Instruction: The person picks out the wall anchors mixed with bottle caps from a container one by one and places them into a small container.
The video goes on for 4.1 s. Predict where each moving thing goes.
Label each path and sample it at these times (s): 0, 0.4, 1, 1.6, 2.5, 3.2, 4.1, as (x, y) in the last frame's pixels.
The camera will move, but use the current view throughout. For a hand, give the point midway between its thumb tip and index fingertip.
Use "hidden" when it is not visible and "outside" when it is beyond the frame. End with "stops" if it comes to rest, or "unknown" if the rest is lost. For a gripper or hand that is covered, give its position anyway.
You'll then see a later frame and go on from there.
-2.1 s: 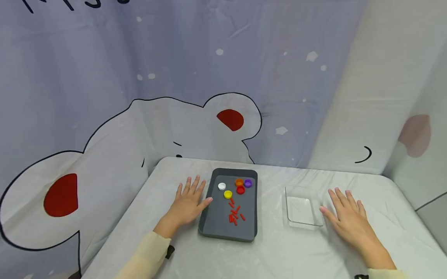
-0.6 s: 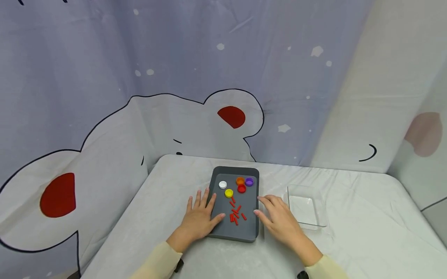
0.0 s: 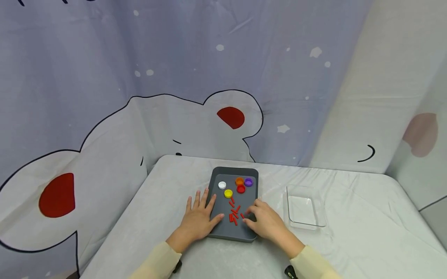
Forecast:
red wall anchor: (242, 216) (242, 216) (242, 216) (242, 217) (259, 201) (291, 196) (301, 205)
right hand: (243, 216) (242, 219) (243, 218) (245, 217) (263, 204) (294, 199) (302, 198)

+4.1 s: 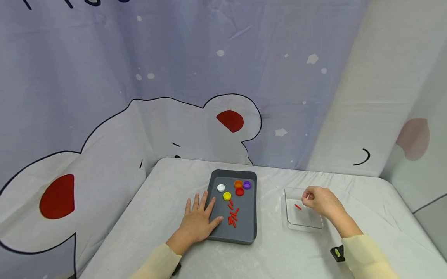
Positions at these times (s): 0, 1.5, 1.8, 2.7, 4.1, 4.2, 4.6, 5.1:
red wall anchor: (237, 211) (237, 211) (237, 211) (237, 210) (253, 197) (256, 195) (268, 193) (287, 196)
right hand: (300, 199) (241, 204) (237, 207) (235, 210) (252, 198) (256, 197) (269, 196) (287, 196)

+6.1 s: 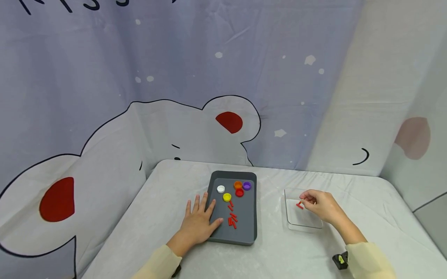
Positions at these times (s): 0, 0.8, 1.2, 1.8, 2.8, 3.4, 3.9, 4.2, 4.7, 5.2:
right hand: (298, 200) (280, 199) (264, 198) (240, 204) (231, 216) (231, 216) stops

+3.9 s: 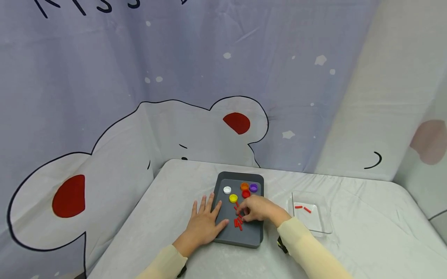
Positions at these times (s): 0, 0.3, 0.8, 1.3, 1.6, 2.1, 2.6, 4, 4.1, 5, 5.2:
red wall anchor: (240, 217) (241, 215) (243, 216) (243, 216) (243, 210) (257, 201) (277, 201) (300, 213) stops
right hand: (238, 215) (237, 213) (240, 216) (240, 216) (241, 209) (254, 202) (273, 201) (300, 200) (295, 200) (261, 199) (255, 201)

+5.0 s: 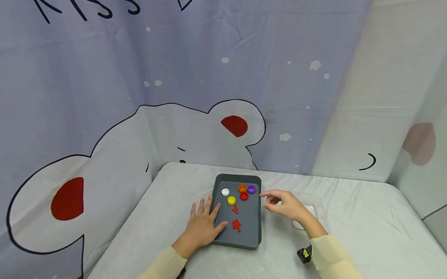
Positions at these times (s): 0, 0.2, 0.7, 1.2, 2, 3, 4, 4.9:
red wall anchor: (239, 222) (239, 222) (239, 222) (239, 222) (239, 223) (239, 217) (261, 204) (290, 204)
right hand: (259, 200) (253, 203) (240, 212) (235, 220) (235, 222) (237, 217) (258, 204) (287, 204)

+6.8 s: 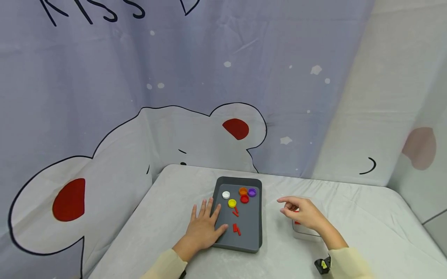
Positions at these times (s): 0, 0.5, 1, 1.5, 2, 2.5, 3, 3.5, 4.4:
right hand: (276, 205) (259, 209) (248, 216) (240, 223) (236, 229) (236, 230) (236, 231) (236, 230) (241, 227)

